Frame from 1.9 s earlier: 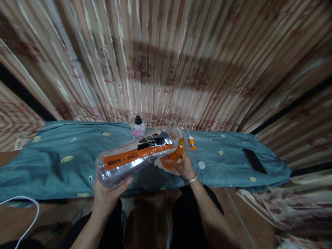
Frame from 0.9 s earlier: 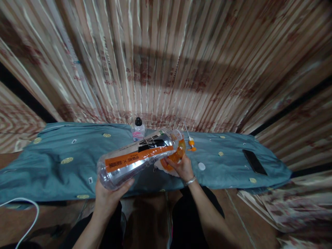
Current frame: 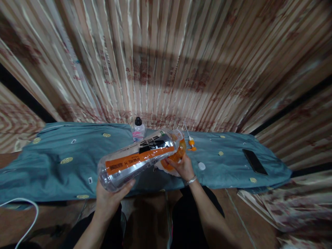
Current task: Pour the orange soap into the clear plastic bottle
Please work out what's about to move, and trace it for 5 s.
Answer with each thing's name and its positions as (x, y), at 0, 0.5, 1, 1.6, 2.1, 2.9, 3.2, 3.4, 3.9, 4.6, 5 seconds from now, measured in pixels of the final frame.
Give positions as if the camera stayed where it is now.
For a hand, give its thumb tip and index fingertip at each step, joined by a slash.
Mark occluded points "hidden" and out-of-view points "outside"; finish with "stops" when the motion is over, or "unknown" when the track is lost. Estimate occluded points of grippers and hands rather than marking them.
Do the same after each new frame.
right hand: (165, 157)/(171, 151) (165, 157)/(172, 151) (166, 158)/(172, 151) (164, 158)/(176, 146) (165, 156)/(173, 149) stops

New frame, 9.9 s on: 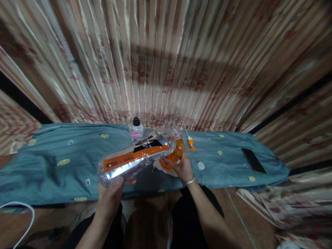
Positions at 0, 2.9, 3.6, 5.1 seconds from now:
left hand: (122, 175)/(120, 162) (132, 177)/(119, 162) (131, 178)/(125, 167) (129, 178)/(112, 155)

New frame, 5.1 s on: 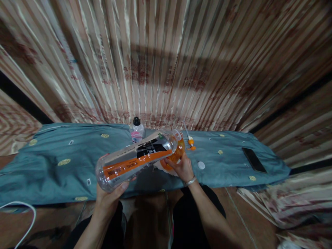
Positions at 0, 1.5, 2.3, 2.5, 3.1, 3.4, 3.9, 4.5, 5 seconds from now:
left hand: (130, 177)/(112, 154) (125, 181)/(102, 156) (131, 179)/(107, 155) (132, 178)/(109, 154) (129, 179)/(106, 154) (127, 180)/(109, 153) (126, 181)/(109, 154) (126, 177)/(107, 157) (125, 177)/(108, 157)

